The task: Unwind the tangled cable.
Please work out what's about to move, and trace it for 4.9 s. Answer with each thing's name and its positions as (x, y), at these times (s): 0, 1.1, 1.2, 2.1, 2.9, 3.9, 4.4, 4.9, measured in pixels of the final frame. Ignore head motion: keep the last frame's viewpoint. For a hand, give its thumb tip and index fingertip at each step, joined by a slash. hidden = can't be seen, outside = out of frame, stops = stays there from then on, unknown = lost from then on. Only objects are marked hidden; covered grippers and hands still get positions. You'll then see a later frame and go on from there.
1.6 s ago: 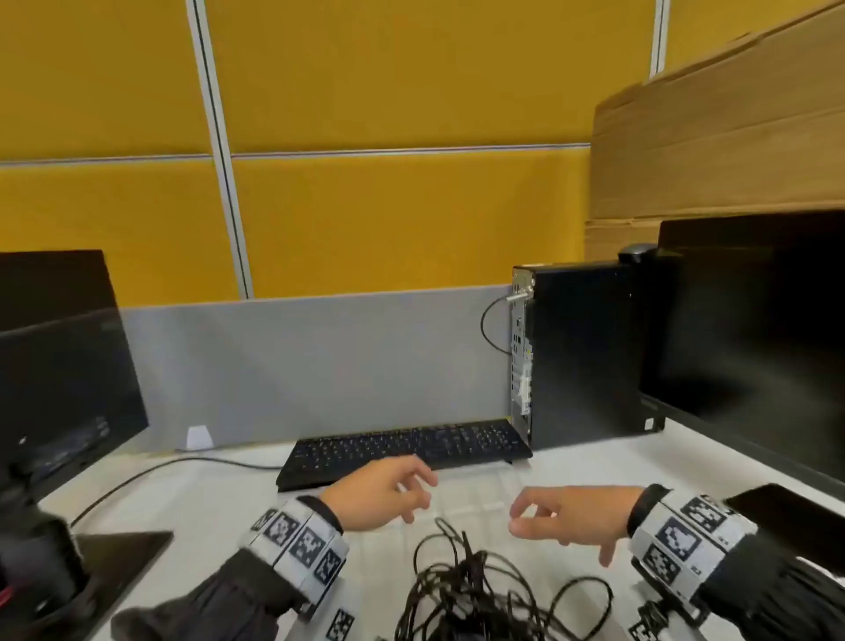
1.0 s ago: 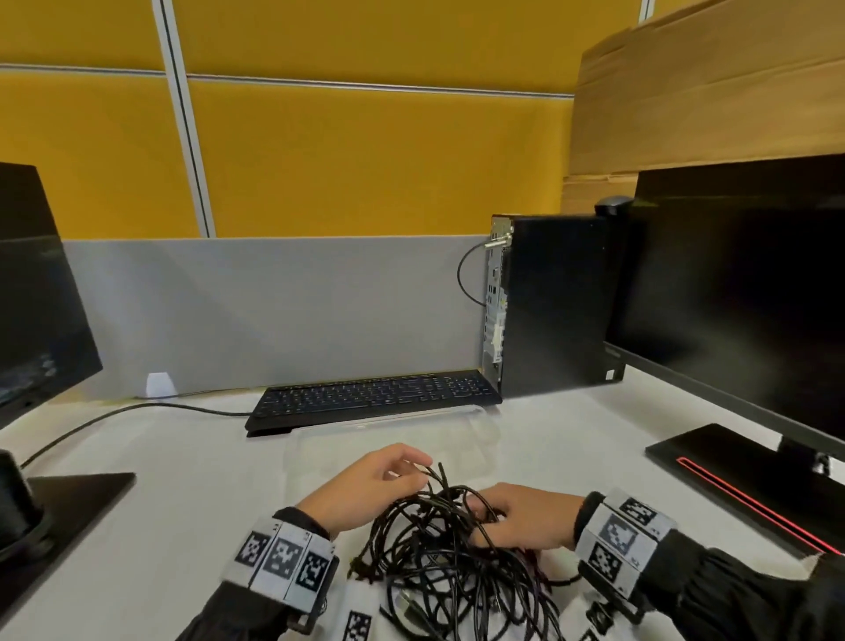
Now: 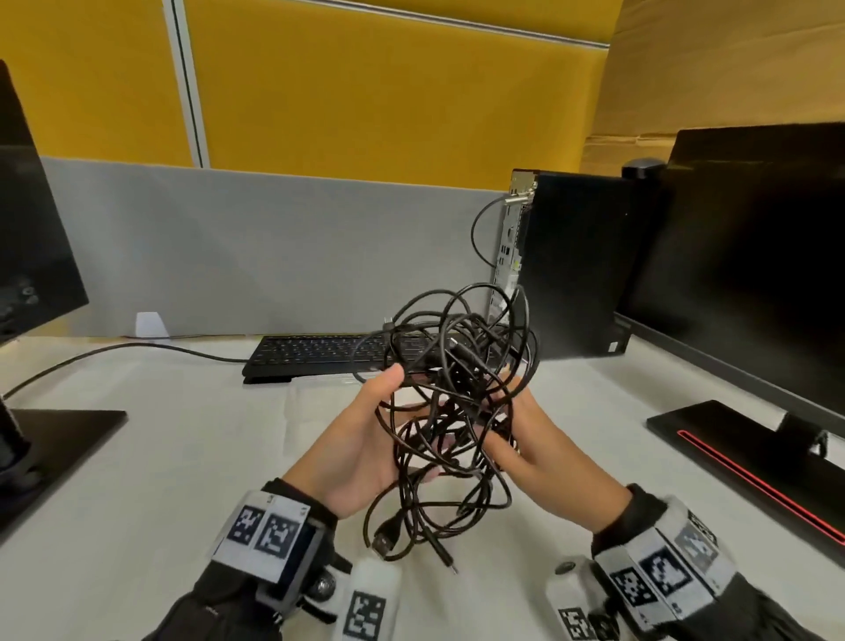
tangled black cable bundle: (452, 403) (492, 406) (495, 409) (460, 415) (450, 448) (434, 481) (434, 458) (423, 410)
left hand: (414, 362)/(456, 392) (399, 428)/(434, 376) (403, 424)/(429, 382) (416, 378)/(393, 382) (410, 381)/(390, 377) (417, 460)/(408, 446) (405, 415)/(412, 404) (384, 386)/(397, 382)
right hand: (466, 423)/(453, 386) (549, 404)/(546, 368) (545, 407)/(556, 370) (533, 424)/(516, 405) (497, 393)/(493, 407) (444, 401)/(444, 391) (475, 431)/(478, 405) (508, 422)/(489, 448)

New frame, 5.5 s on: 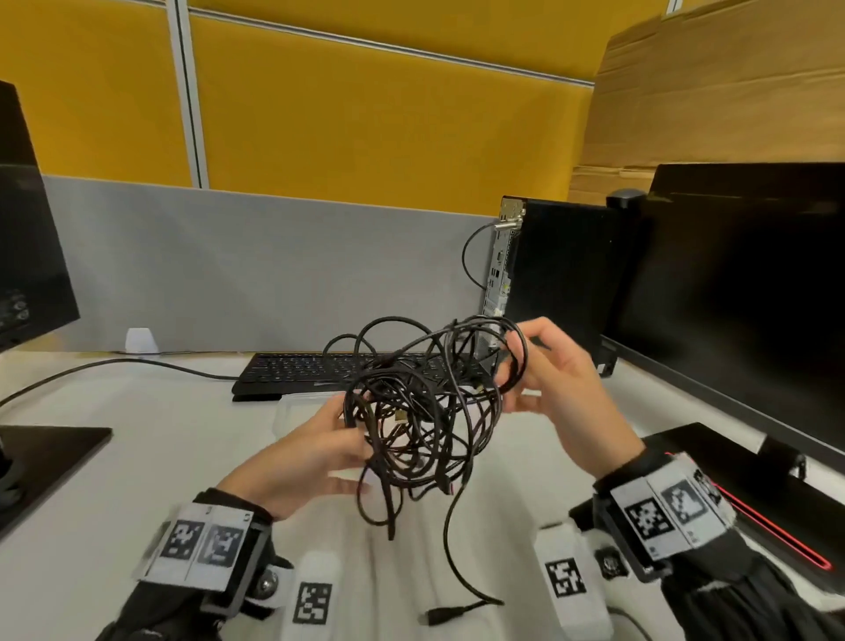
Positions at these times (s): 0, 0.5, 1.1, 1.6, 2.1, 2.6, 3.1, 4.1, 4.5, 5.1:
tangled black cable bundle: (425, 412) (423, 477) (416, 508) (421, 524) (417, 523) (436, 516) (402, 499) (400, 486) (409, 476) (404, 487)
left hand: (384, 451)/(389, 404) (356, 371)/(354, 358) (416, 413)/(411, 374) (443, 443)/(440, 412) (447, 452)/(447, 456) (456, 505)/(454, 404) (401, 408)/(397, 418) (375, 411)/(369, 377) (378, 394)/(368, 393) (385, 394)/(375, 414)
right hand: (506, 337)/(500, 351) (403, 379)/(400, 387) (435, 348)/(432, 365) (415, 412)/(411, 421) (470, 490)/(481, 512) (459, 411)/(460, 430) (507, 372)/(497, 413) (483, 521)/(480, 500) (482, 437)/(488, 460) (420, 425)/(404, 385)

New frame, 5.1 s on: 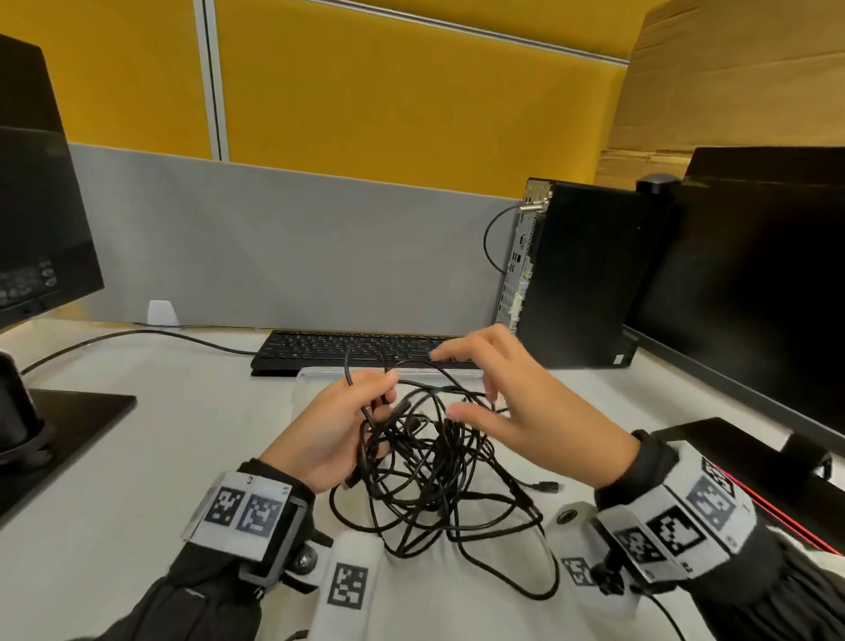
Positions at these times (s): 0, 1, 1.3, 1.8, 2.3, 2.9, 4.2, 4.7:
tangled black cable bundle: (425, 465) (422, 484) (426, 477) (417, 478) (423, 499) (434, 490) (510, 439) (535, 422)
left hand: (408, 373)/(398, 392) (425, 385)/(426, 405) (407, 350)/(418, 370) (338, 314)/(362, 351) (435, 410)/(436, 388) (263, 288)/(277, 318) (368, 336)/(377, 347) (436, 445)/(447, 464)
right hand: (444, 404)/(428, 364) (454, 423)/(443, 438) (458, 412)/(472, 446) (459, 425)/(481, 451) (434, 412)/(464, 441) (528, 455)/(538, 484) (524, 393)/(532, 401) (567, 370)/(564, 368)

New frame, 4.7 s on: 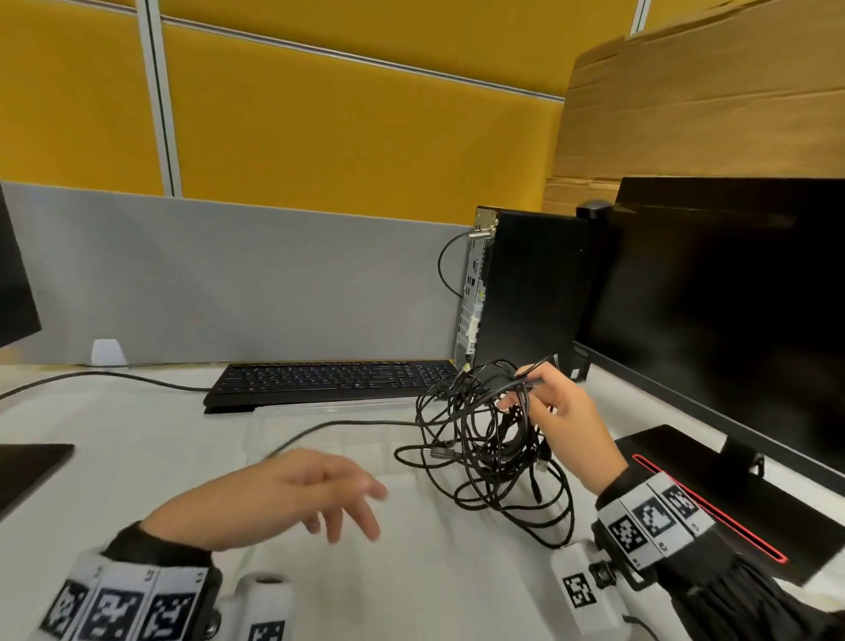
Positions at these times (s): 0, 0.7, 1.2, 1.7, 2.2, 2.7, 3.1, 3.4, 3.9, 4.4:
tangled black cable bundle: (486, 443) (449, 476) (398, 441) (394, 454) (400, 486) (417, 503) (419, 511) (398, 505) (404, 495) (420, 516)
left hand: (372, 477)/(395, 493) (400, 453)/(387, 433) (351, 419)/(320, 398) (363, 411)/(330, 411) (328, 433)/(361, 415) (366, 454)/(382, 458) (390, 505)/(412, 481) (379, 459)/(380, 457) (406, 362)/(391, 343) (401, 351)/(400, 366)
right hand: (514, 390)/(511, 388) (456, 406)/(458, 419) (478, 428)/(472, 407) (445, 431)/(446, 434) (442, 410)/(442, 424) (466, 433)/(464, 432) (455, 464)/(462, 459) (454, 485)/(458, 471) (403, 397)/(397, 377) (422, 396)/(437, 428)

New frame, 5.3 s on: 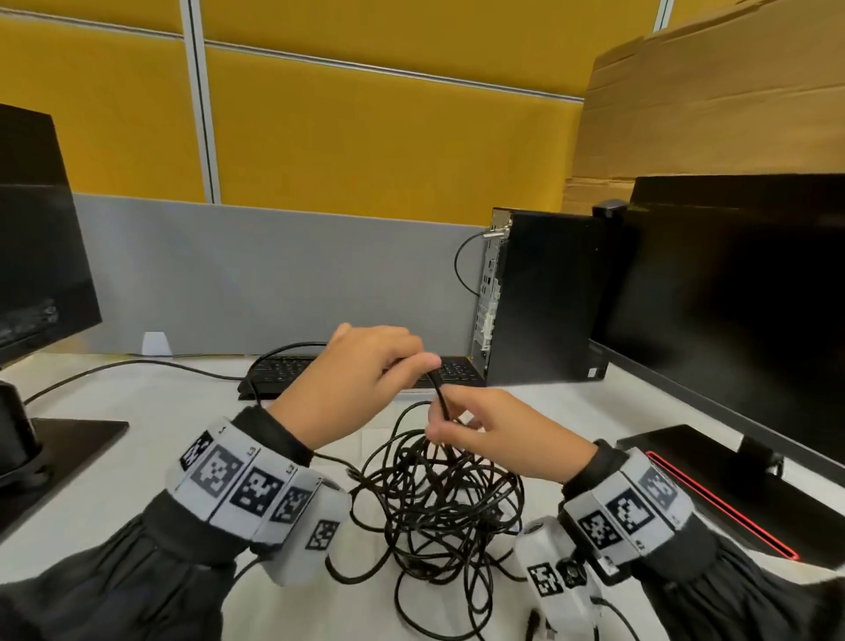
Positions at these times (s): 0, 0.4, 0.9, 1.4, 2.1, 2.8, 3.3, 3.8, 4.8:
tangled black cable bundle: (436, 502) (435, 496) (434, 488) (431, 468) (434, 482) (394, 459) (382, 453) (371, 413) (342, 430)
left hand: (440, 352)/(400, 382) (286, 213)/(291, 263) (444, 350)/(403, 385) (269, 184)/(274, 246) (456, 400)/(426, 428) (391, 381)/(359, 400) (377, 398)/(346, 410) (317, 380)/(294, 388) (293, 359)/(269, 377)
right hand: (425, 423)/(435, 436) (452, 440)/(460, 466) (441, 404)/(458, 433) (449, 432)/(464, 453) (440, 409)/(438, 431) (464, 445)/(444, 471) (449, 419)/(451, 431) (509, 376)/(494, 386) (427, 403)/(405, 417)

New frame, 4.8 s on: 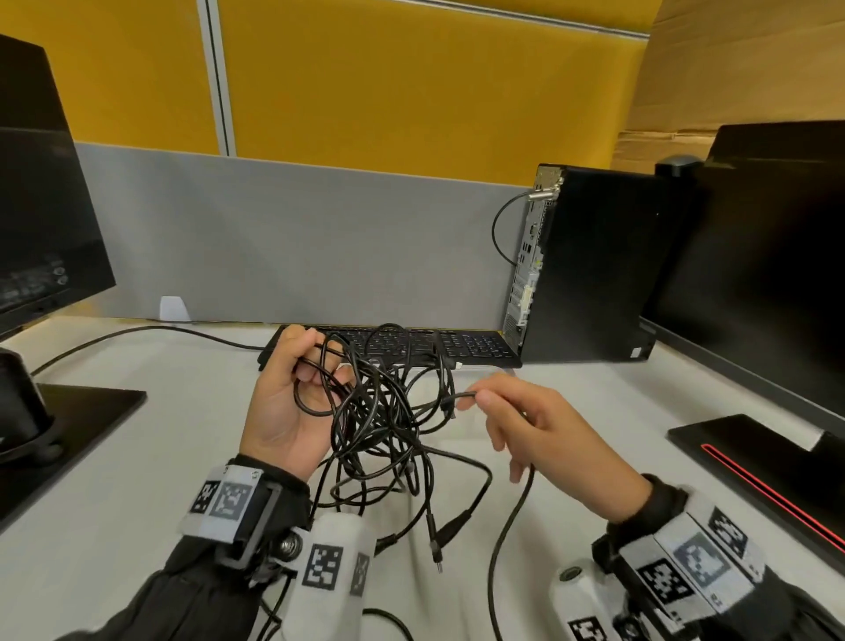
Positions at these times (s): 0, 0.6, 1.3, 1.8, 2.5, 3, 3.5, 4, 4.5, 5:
tangled black cable bundle: (376, 420) (396, 443) (445, 466) (460, 470) (445, 483) (435, 490) (435, 484) (448, 481) (418, 501) (426, 494)
left hand: (320, 338)/(292, 356) (352, 330)/(350, 370) (394, 375)/(385, 362) (457, 433)/(457, 406) (462, 433)/(454, 390) (455, 426)/(443, 401) (436, 415)/(431, 400) (351, 350)/(373, 331) (443, 387)/(448, 416) (450, 359)/(452, 388)
right hand: (474, 392)/(448, 406) (402, 461)/(421, 484) (491, 449)/(495, 465) (487, 418)/(478, 435) (475, 436)/(483, 442) (468, 454)/(476, 449) (500, 446)/(485, 440) (451, 388)/(460, 385) (718, 81)/(699, 124) (451, 386)/(432, 321)

